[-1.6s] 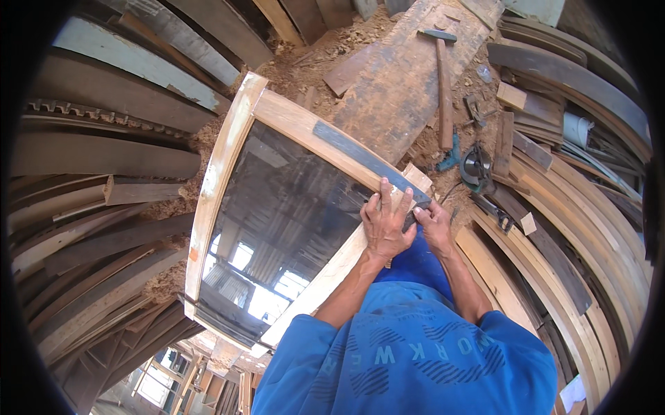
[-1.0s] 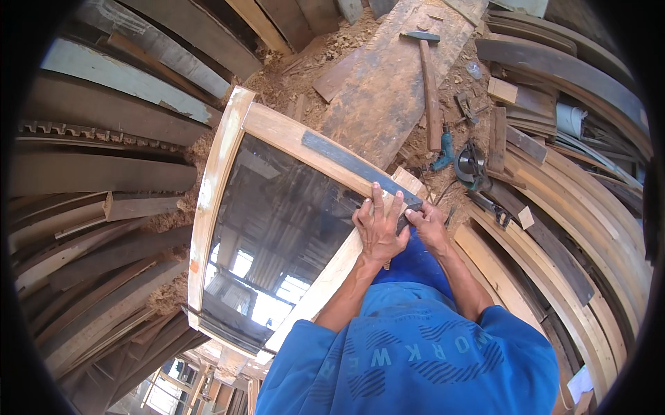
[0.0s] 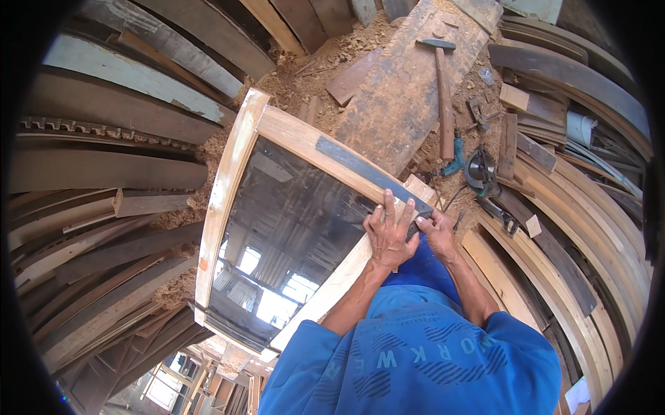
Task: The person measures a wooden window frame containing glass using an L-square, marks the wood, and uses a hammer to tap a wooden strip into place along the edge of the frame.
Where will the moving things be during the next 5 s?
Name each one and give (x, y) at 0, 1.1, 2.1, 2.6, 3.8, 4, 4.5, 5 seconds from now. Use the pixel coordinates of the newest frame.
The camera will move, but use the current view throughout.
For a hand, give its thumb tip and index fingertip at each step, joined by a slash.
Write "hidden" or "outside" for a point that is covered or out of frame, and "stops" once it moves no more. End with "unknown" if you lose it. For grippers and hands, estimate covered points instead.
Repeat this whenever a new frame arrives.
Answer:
steel L-square with dark handle: (378, 177) (209, 161) (208, 160) (209, 161) (169, 155) (182, 124) (280, 128) (278, 123)
wooden-handled hammer: (444, 88) (449, 82) (510, 174) (444, 184) (428, 107) stops
right hand: (419, 220)/(415, 212) (441, 104)/(459, 81) (493, 196)/(493, 171) (454, 196)/(446, 171) (433, 124)/(445, 103) (432, 121)/(442, 101) (323, 154)/(322, 130) (309, 146)/(309, 125)

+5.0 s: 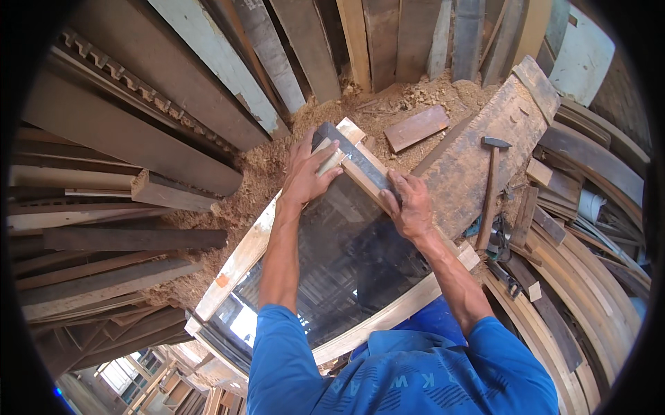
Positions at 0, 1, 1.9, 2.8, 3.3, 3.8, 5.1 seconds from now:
wooden-handled hammer: (492, 183) (492, 183) (492, 183) (492, 183) (492, 183) (562, 208) (501, 248)
left hand: (339, 174)/(337, 145) (339, 173)/(344, 143) (337, 172)/(340, 143) (332, 171)/(338, 140) (334, 170)/(339, 141) (328, 167)/(335, 138) (325, 166)/(333, 137)
right hand: (387, 193)/(393, 172) (408, 191)/(414, 175) (410, 210)/(414, 199) (420, 222)/(425, 208) (491, 205)/(510, 191) (554, 230)/(553, 218) (501, 268)/(500, 247)

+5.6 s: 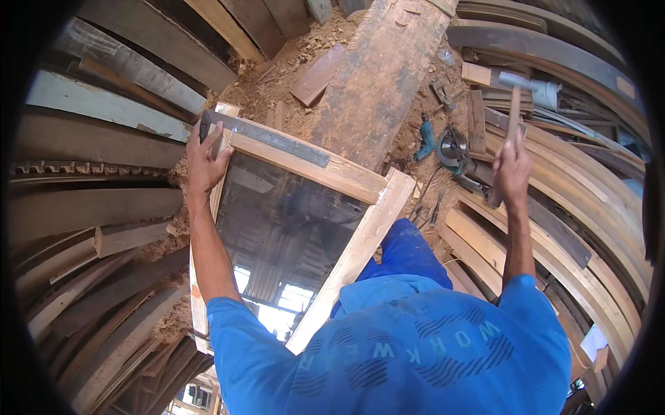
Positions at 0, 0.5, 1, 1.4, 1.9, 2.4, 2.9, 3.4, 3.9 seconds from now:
wooden-handled hammer: (513, 127) (439, 193) (417, 189) (417, 148) (405, 122) stops
right hand: (495, 153)/(494, 134) (467, 200)/(462, 181) (435, 204)/(424, 180) (429, 178)/(422, 152) (352, 154)/(353, 134) (313, 167)/(311, 153) (315, 165)/(314, 151) (325, 161)/(323, 146) (328, 170)/(325, 155)

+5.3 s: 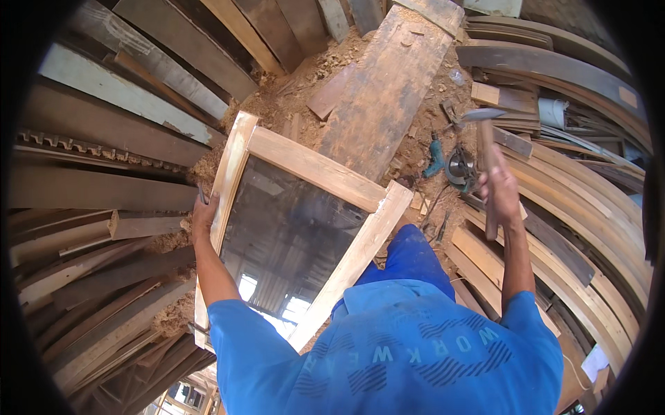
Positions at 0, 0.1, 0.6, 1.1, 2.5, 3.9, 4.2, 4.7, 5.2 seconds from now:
steel L-square with dark handle: (202, 193) (201, 191) (204, 189) (204, 192) (348, 179) (357, 195) stops
wooden-handled hammer: (489, 161) (502, 160) (443, 206) (441, 178) (394, 117) (394, 117) (396, 114) (415, 202) (410, 198)
left hand: (219, 192)/(206, 193) (217, 190)/(200, 191) (218, 191)/(201, 192) (217, 194)/(200, 195) (394, 239)/(388, 241) (394, 242)/(390, 216) (395, 240)/(394, 214) (389, 240)/(390, 216) (389, 241)/(390, 217)
right hand: (484, 171)/(485, 150) (479, 176)/(483, 152) (460, 199)/(454, 185) (442, 184)/(437, 160) (376, 195)/(387, 200) (404, 219)/(404, 213) (406, 143)/(413, 122) (436, 228)/(432, 198) (433, 224)/(429, 196)

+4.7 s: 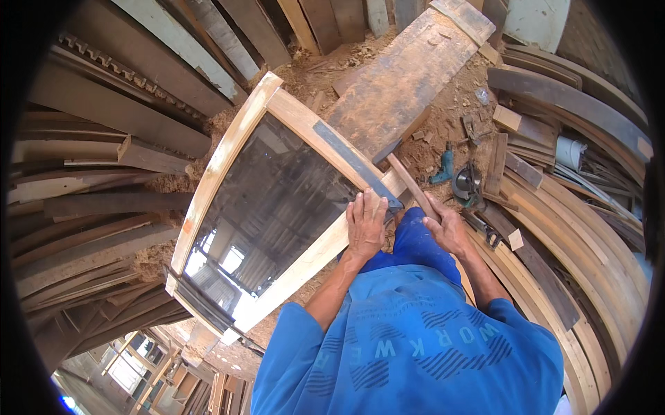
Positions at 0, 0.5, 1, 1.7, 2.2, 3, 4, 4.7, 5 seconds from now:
steel L-square with dark handle: (363, 169) (362, 170) (362, 172) (363, 166) (363, 166) (364, 166) (364, 166) (329, 159) (322, 158)
wooden-handled hammer: (412, 187) (408, 184) (406, 127) (406, 127) (406, 127) (406, 127) (406, 127) (414, 134) (430, 193)
left hand: (380, 224)/(385, 199) (380, 225)/(385, 199) (384, 226)/(386, 197) (389, 223)/(391, 192) (390, 224)/(391, 192) (390, 223)/(391, 191) (390, 222)/(391, 190) (366, 191)/(352, 193) (368, 184)/(351, 184)
right hand: (427, 219)/(430, 191) (426, 215)/(427, 187) (413, 199)/(417, 191) (396, 204)/(396, 202) (397, 203)/(396, 202) (397, 203)/(396, 202) (396, 202)/(396, 204) (414, 154)/(412, 141) (442, 198)/(438, 179)

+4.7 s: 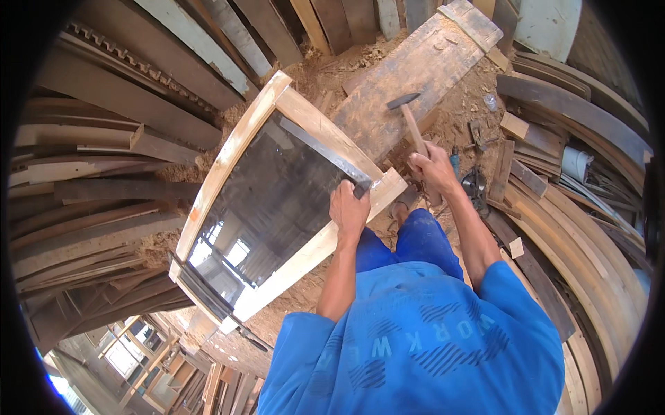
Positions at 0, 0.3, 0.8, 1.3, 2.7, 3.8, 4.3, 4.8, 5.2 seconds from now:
steel L-square with dark handle: (332, 157) (326, 156) (325, 156) (324, 156) (373, 113) (213, 315) (200, 305) (188, 291) (223, 245)
wooden-handled hammer: (417, 136) (430, 195) (431, 169) (418, 173) (418, 122) stops
left hand: (367, 189)/(353, 191) (370, 183)/(354, 182) (369, 182)/(352, 179) (369, 182)/(353, 179) (318, 255)/(298, 242) (235, 331)/(232, 326) (225, 319)/(223, 314) (216, 309)/(209, 307) (237, 274)/(226, 265)
right hand: (415, 156)/(415, 143) (441, 201)/(439, 182) (430, 185)/(431, 163) (420, 181)/(419, 161) (398, 137)/(399, 134) (216, 318)/(225, 312) (217, 328)/(219, 320) (201, 311)/(207, 309) (240, 277)/(247, 273)

